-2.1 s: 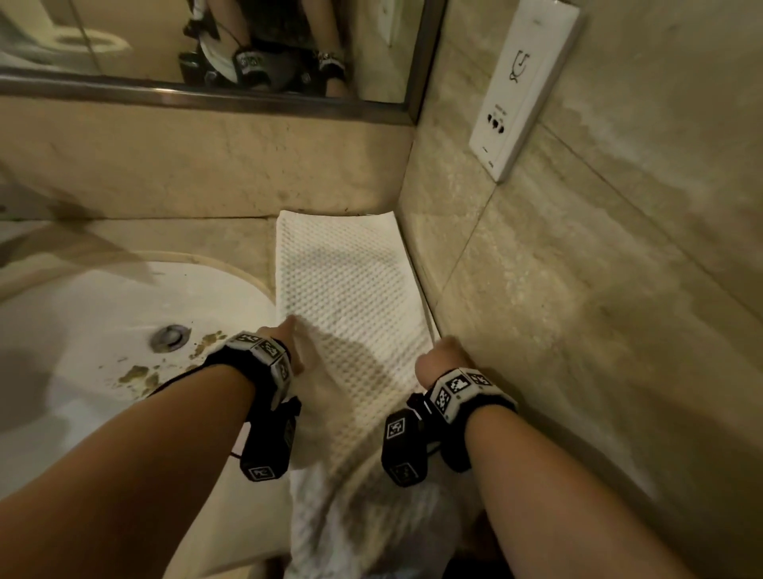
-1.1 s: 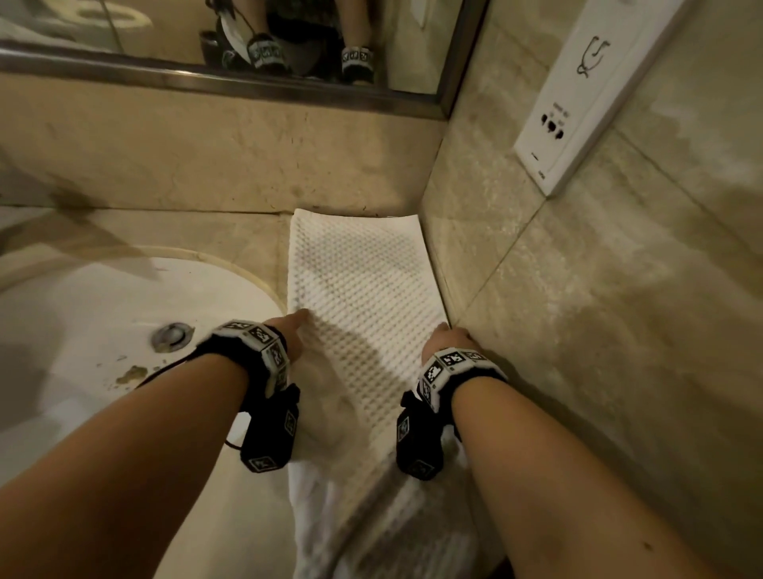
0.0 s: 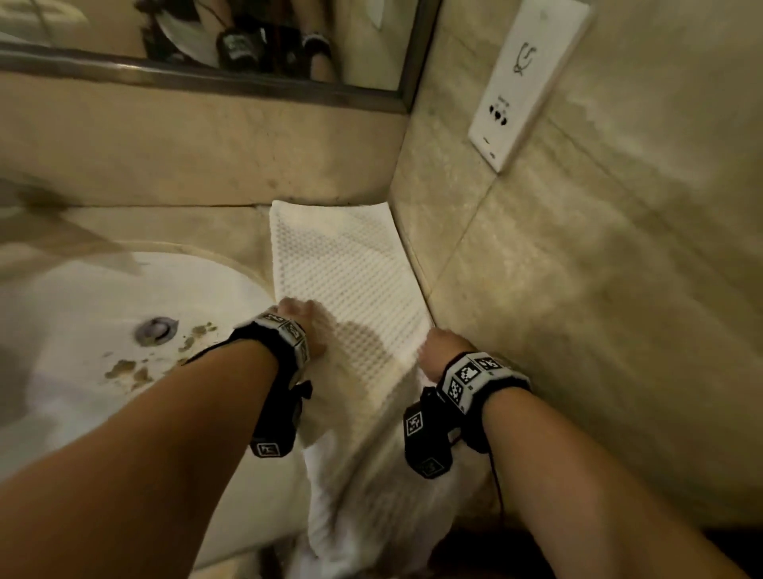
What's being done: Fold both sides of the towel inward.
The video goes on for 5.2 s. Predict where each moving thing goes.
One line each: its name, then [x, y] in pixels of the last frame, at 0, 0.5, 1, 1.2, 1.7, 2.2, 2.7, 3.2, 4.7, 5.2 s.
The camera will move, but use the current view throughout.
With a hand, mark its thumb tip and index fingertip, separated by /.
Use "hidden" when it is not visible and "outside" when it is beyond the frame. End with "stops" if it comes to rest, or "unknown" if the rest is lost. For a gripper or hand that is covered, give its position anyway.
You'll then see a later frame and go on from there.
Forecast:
white waffle-textured towel: [358, 358] [364, 373] [364, 375] [361, 375] [362, 379] [366, 378] [367, 386] stops
right hand: [421, 356]/[430, 343] [453, 404]/[458, 396] [452, 407]/[447, 378] [453, 409]/[444, 389] [456, 409]/[444, 394] [451, 434]/[447, 407] [476, 475]/[461, 430] [466, 454]/[466, 433] [461, 373]/[455, 358] [403, 270]/[407, 269]

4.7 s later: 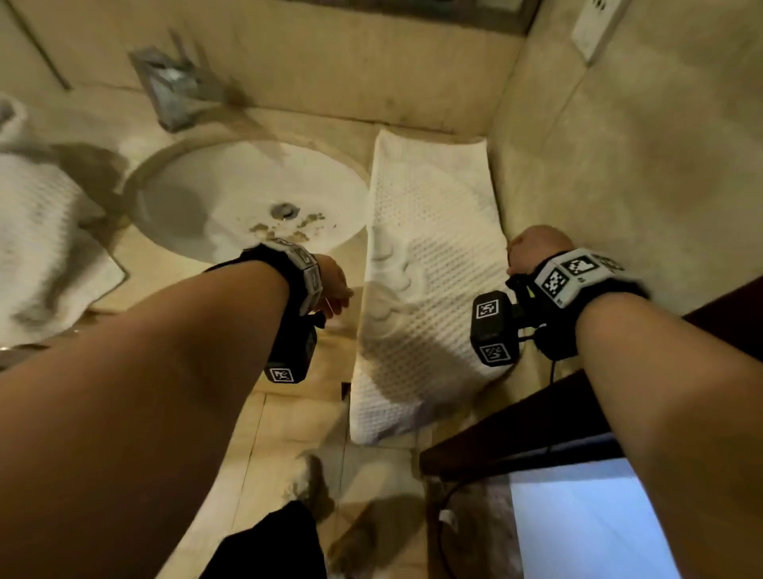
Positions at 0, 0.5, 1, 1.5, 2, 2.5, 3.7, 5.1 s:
white waffle-textured towel: [434, 281] [434, 281] [425, 262] [425, 251] [418, 239] [415, 237] [418, 235] [417, 228]
right hand: [511, 254]/[511, 248] [482, 174]/[487, 179] unknown

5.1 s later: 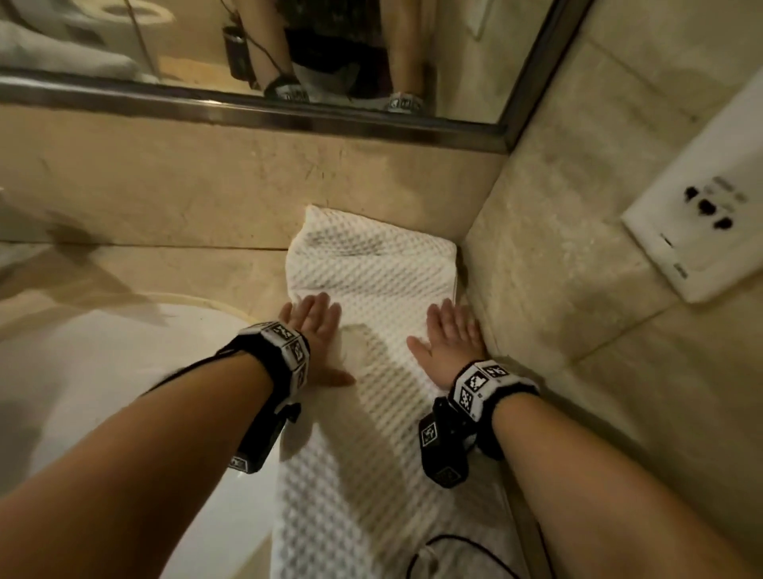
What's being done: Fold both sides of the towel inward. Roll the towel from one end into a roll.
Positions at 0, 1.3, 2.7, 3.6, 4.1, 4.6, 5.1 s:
white waffle-textured towel: [379, 382] [399, 529] [401, 562] outside [392, 572] [392, 556] [380, 572]
left hand: [352, 378]/[336, 302] outside outside outside outside outside outside
right hand: [407, 338]/[427, 305] outside outside outside outside outside outside

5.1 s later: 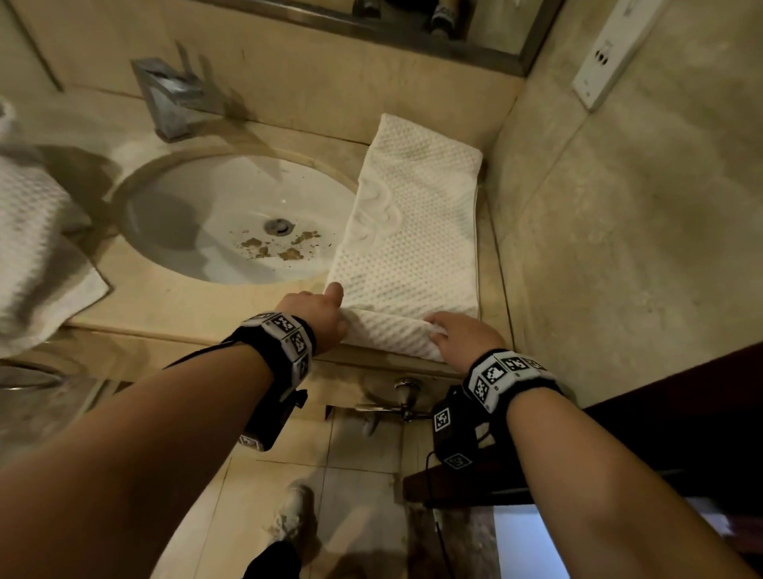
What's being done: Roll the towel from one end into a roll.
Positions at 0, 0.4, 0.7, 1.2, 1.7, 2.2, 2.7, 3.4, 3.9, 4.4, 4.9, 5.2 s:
white waffle-textured towel: [409, 251] [410, 243] [409, 240] [404, 242] [406, 239] [405, 245] [404, 249] [409, 259] [408, 268] [405, 270] [405, 263] [405, 263]
left hand: [341, 315]/[333, 299] [340, 312]/[359, 289] [373, 324]/[374, 294] [356, 303]/[356, 291] [369, 311]/[377, 284] [360, 318]/[363, 297] [363, 303]/[364, 295] [357, 320]/[366, 291] [363, 333]/[376, 283] [362, 313]/[379, 290] [364, 282]/[341, 244] [359, 272]/[349, 253]
right hand: [428, 331]/[424, 315] [417, 345]/[427, 323] [438, 329]/[427, 310] [421, 323]/[417, 310] [403, 319]/[412, 308] [401, 339]/[412, 314] [391, 345]/[401, 316] [398, 317]/[412, 300] [408, 328]/[413, 312] [422, 312]/[446, 300] [445, 292]/[467, 304] [463, 278]/[478, 294]

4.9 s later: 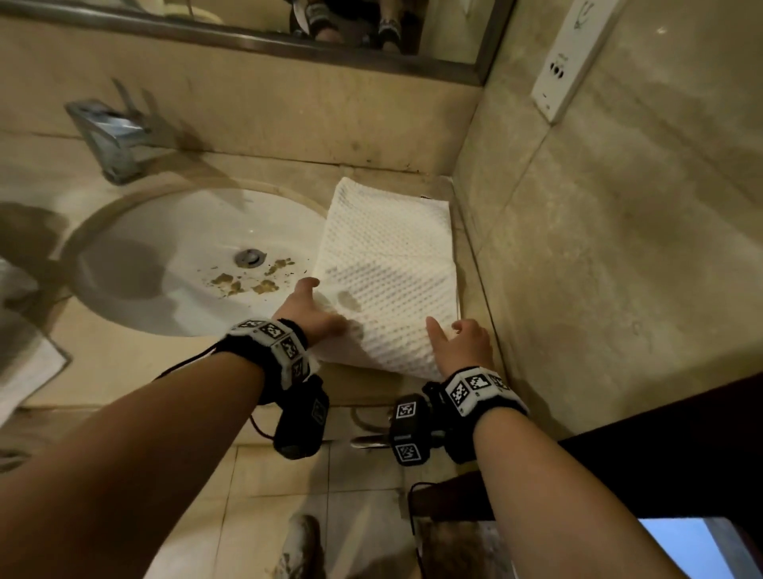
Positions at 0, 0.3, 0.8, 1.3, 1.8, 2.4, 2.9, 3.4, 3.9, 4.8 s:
white waffle-textured towel: [385, 293] [385, 291] [384, 285] [381, 279] [381, 291] [392, 306] [388, 308] [392, 312] [392, 312] [379, 328]
left hand: [345, 319]/[316, 280] [339, 308]/[326, 287] [330, 297]/[310, 302] [317, 301]/[331, 288] [353, 336]/[351, 298] [354, 348]/[368, 294] [357, 352]/[365, 312] [352, 340]/[374, 287] [357, 325]/[377, 285] [356, 345]/[375, 299]
right hand: [429, 317]/[452, 325] [445, 301]/[462, 312] [449, 297]/[477, 307] [390, 346]/[388, 311] [387, 324]/[387, 303] [391, 354]/[396, 331] [403, 375]/[400, 320] [397, 331]/[408, 314] [396, 345]/[402, 304] [398, 359]/[383, 305]

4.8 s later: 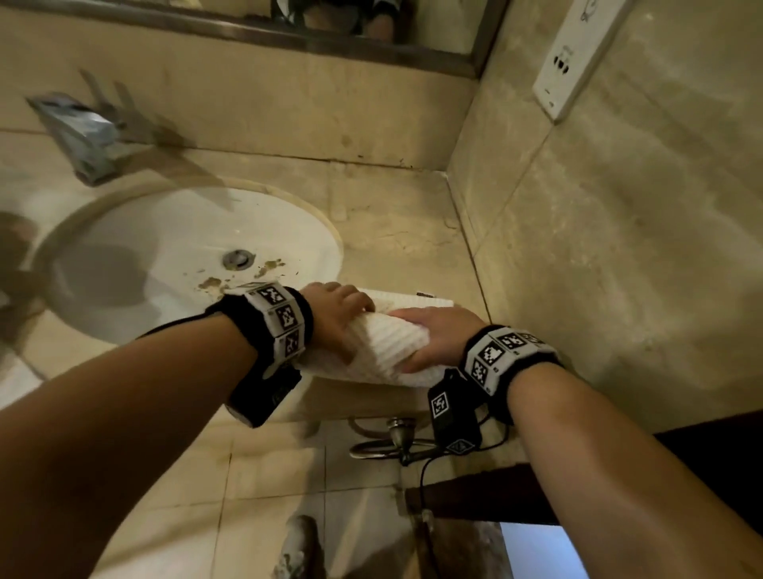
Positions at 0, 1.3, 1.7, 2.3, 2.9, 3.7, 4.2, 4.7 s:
white waffle-textured towel: [377, 338] [379, 343] [366, 347] [368, 329] [371, 325] [201, 313] outside outside
left hand: [354, 357]/[372, 306] [338, 360]/[353, 313] [344, 345]/[340, 301] [325, 342]/[347, 284] [306, 344]/[359, 272] [46, 373]/[104, 208] outside outside
right hand: [398, 370]/[381, 312] [403, 379]/[400, 311] [398, 378]/[383, 316] [394, 357]/[395, 286] [405, 366]/[401, 279] [285, 359]/[254, 227] outside outside

